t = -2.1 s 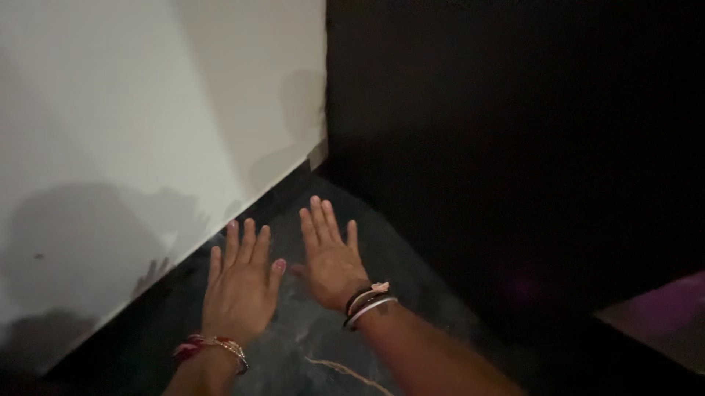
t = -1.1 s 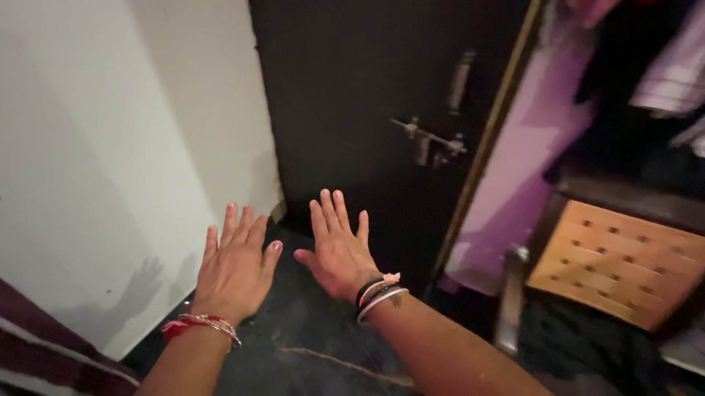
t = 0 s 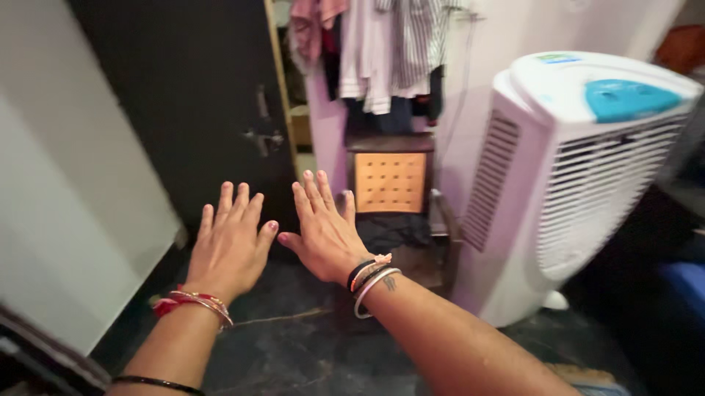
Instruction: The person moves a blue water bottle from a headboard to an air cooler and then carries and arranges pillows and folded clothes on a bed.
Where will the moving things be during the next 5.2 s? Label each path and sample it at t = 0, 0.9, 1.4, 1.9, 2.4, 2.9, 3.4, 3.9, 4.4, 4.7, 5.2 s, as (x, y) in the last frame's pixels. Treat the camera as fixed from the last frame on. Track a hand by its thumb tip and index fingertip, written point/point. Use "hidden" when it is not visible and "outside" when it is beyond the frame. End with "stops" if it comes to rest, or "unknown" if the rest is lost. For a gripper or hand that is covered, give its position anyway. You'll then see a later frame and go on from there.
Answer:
left hand: (272, 224)/(256, 194) (586, 228)/(568, 179) outside outside outside outside outside outside outside outside outside
right hand: (282, 239)/(300, 182) (620, 248)/(662, 185) outside outside outside outside outside outside outside outside outside

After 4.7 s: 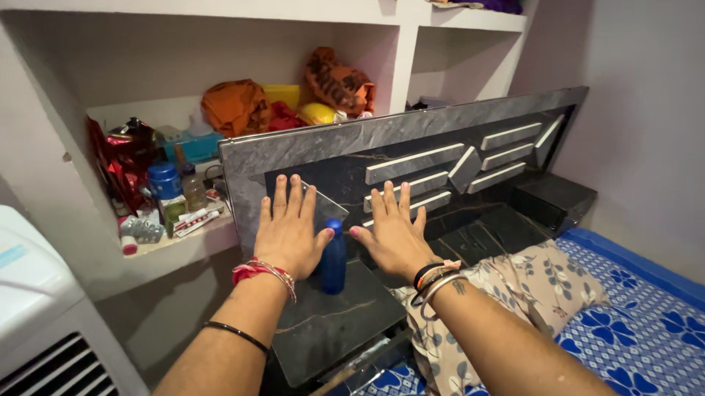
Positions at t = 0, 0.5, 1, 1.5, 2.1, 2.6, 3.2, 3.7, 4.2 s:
blue water bottle: (333, 259) (333, 259) (333, 259) (333, 259) (331, 247) (326, 249) (279, 256) (201, 288) outside
left hand: (331, 231)/(309, 184) (326, 232)/(316, 185) (325, 234)/(320, 190) (329, 254)/(327, 211) (324, 253)/(325, 216) (321, 260)/(316, 218) (280, 247)/(259, 198) (211, 264)/(161, 188) outside
right hand: (352, 231)/(377, 190) (336, 221)/(360, 184) (331, 220)/(355, 190) (329, 233)/(338, 207) (329, 229)/(335, 214) (327, 240)/(327, 223) (272, 218)/(273, 200) (169, 223)/(173, 200) outside

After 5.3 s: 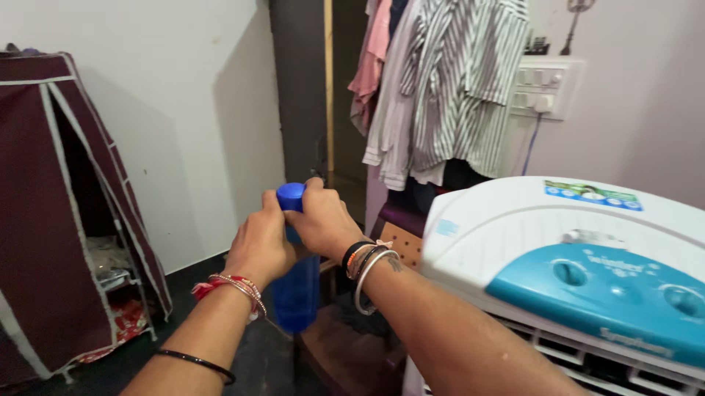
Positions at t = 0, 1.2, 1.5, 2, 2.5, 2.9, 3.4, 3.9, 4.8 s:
blue water bottle: (294, 266) (218, 253) (211, 243) (218, 235) (213, 234) (203, 229) (198, 225) (204, 243) (174, 290)
left hand: (311, 252)/(275, 208) (187, 237)/(170, 190) (173, 237)/(162, 187) (177, 227)/(169, 180) (170, 220)/(166, 177) (165, 210)/(161, 172) (161, 205)/(158, 172) (164, 222)/(168, 193) (107, 265)/(127, 231)
right hand: (286, 214)/(312, 196) (174, 210)/(199, 190) (167, 200)/(187, 187) (184, 191)/(195, 179) (175, 189)/(180, 171) (169, 179)/(170, 166) (167, 181)/(168, 171) (177, 199)/(178, 190) (137, 245)/(141, 230)

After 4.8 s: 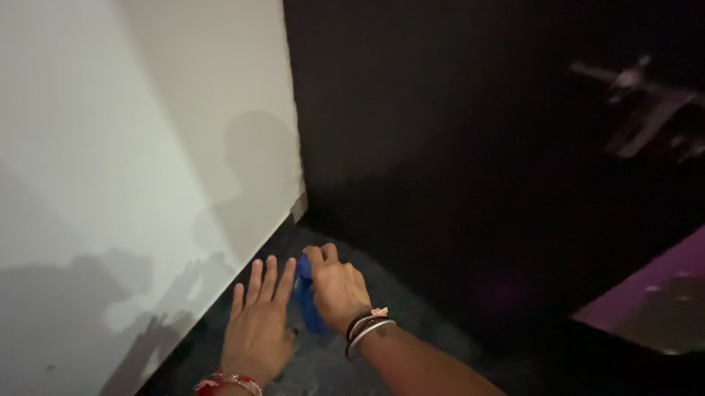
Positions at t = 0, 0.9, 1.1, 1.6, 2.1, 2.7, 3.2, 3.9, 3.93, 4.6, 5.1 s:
blue water bottle: (310, 297) (329, 395) outside outside (325, 376) (325, 376) (325, 376) hidden hidden hidden hidden
left hand: (288, 336)/(289, 259) outside outside outside outside/(371, 343) (366, 248)/(347, 204) (409, 145)/(391, 105) (702, 170)/(689, 104) outside outside outside
right hand: (320, 284)/(311, 250) outside outside outside (427, 377)/(451, 307) (381, 247)/(402, 198) (444, 155)/(477, 106) outside outside outside unknown

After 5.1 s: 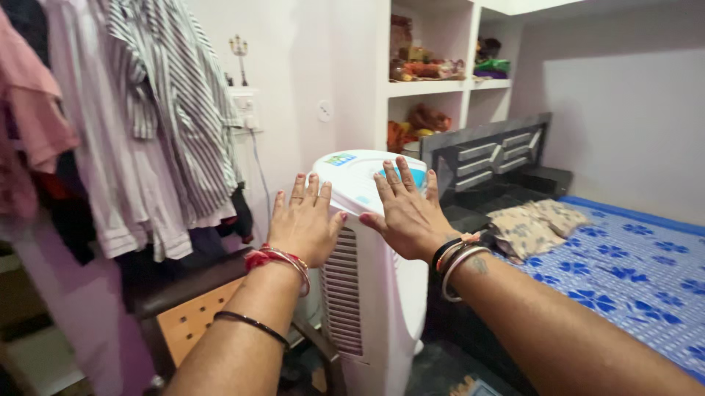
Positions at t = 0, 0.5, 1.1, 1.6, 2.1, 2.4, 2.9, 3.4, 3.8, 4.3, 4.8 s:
left hand: (342, 215)/(323, 181) (398, 209)/(387, 180) (467, 194)/(447, 170) (540, 198)/(514, 170) (567, 200)/(543, 174) (570, 192)/(549, 168) (572, 178)/(551, 159) (560, 170)/(540, 154) (524, 178)/(508, 162) (496, 183)/(481, 167) (477, 202)/(464, 188)
right hand: (362, 217)/(381, 172) (420, 214)/(445, 169) (491, 202)/(510, 158) (565, 196)/(583, 161) (597, 199)/(616, 168) (601, 186)/(618, 159) (604, 176)/(620, 152) (594, 168)/(603, 148) (549, 176)/(554, 158) (517, 180)/(518, 164) (492, 205)/(490, 189)

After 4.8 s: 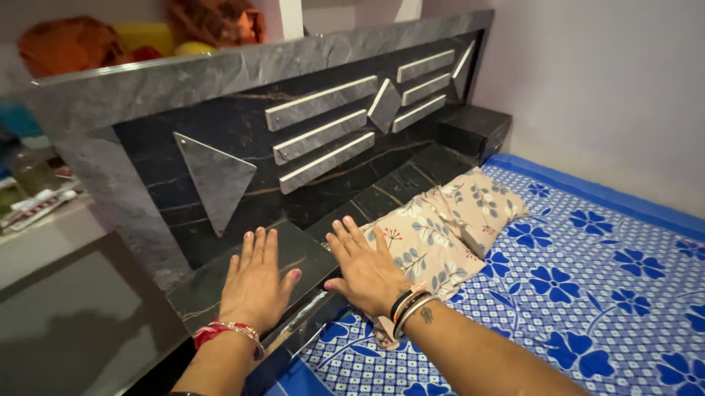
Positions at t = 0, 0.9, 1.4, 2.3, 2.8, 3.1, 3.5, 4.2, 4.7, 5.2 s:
black drawer with metal handle: (303, 330) (303, 330) (291, 340) stops
left hand: (296, 273)/(268, 231) (288, 321)/(268, 291) (274, 361)/(272, 296) (274, 350)/(277, 295) (284, 342)/(278, 294) (284, 339)/(280, 294) (284, 337)/(279, 296) (259, 348)/(282, 296) (267, 352)/(282, 295) (312, 342)/(280, 296)
right hand: (327, 286)/(332, 234) (312, 334)/(295, 288) (305, 309)/(295, 285) (306, 306)/(299, 284) (306, 306)/(300, 283) (307, 306)/(301, 284) (306, 305)/(301, 283) (304, 303)/(300, 283) (302, 319)/(299, 285) (364, 317)/(380, 272)

